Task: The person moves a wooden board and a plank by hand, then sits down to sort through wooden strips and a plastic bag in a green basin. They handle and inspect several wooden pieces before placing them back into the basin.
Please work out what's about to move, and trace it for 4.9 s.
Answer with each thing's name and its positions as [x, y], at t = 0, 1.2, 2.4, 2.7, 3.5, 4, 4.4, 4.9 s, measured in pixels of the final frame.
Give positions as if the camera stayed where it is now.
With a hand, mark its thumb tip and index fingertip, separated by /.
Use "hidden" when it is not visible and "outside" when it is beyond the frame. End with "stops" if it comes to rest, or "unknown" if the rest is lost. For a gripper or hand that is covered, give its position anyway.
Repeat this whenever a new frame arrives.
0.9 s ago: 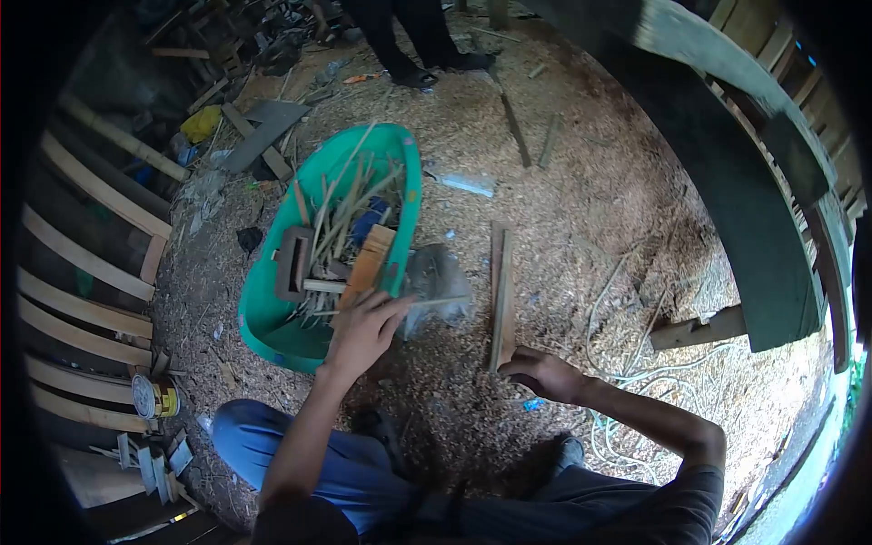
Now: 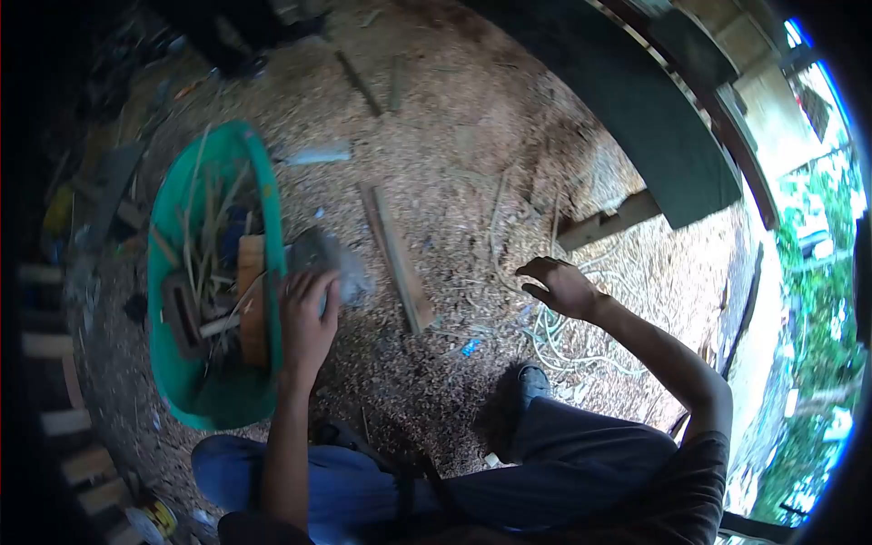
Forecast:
flat pale wooden strip: hidden hidden [469, 309] [445, 303] [319, 276] [289, 280] [319, 290] [339, 243]
left hand: [334, 285]/[335, 275] [458, 333]/[460, 326] [446, 319]/[452, 305] [402, 324]/[404, 299] [278, 269]/[244, 225] [248, 257]/[219, 229] [288, 277]/[271, 259] [355, 300]/[355, 287]
right hand: [523, 291]/[516, 274] [507, 325]/[493, 318] [497, 308]/[484, 291] [484, 303]/[469, 282] [382, 306]/[370, 272] [353, 323]/[348, 315] [374, 341]/[368, 321] [382, 341]/[389, 325]

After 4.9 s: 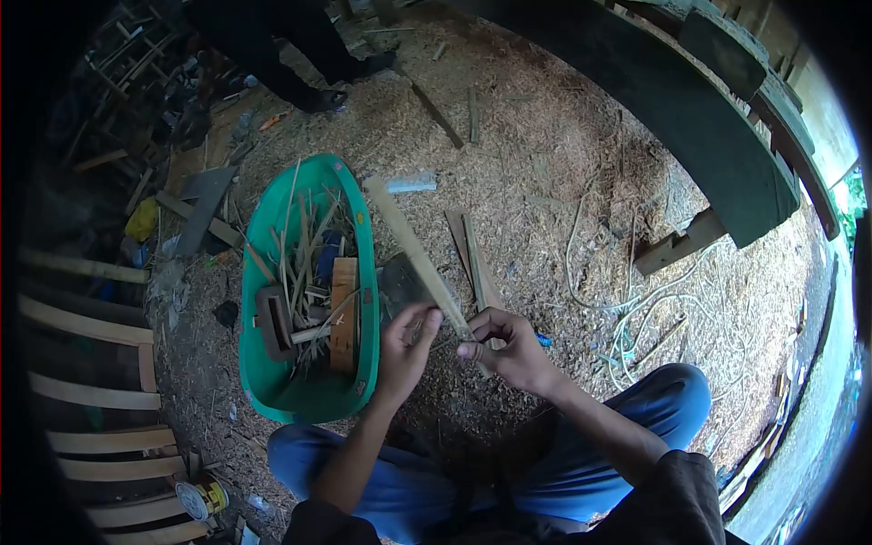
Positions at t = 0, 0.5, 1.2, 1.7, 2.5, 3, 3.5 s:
flat pale wooden strip: [424, 267] [409, 260] [416, 254] [416, 257] [406, 271] [416, 262] [476, 280]
left hand: [437, 316]/[437, 305] [447, 320]/[444, 309] [452, 312]/[448, 303] [430, 300]/[435, 292] [448, 308]/[440, 289] [455, 315]/[447, 294] [430, 311]/[424, 297]
right hand: [457, 353]/[465, 340] [461, 331]/[462, 327] [475, 323]/[467, 318] [458, 328]/[447, 311] [459, 330]/[464, 319] [463, 331]/[462, 323] [500, 318]/[498, 308]

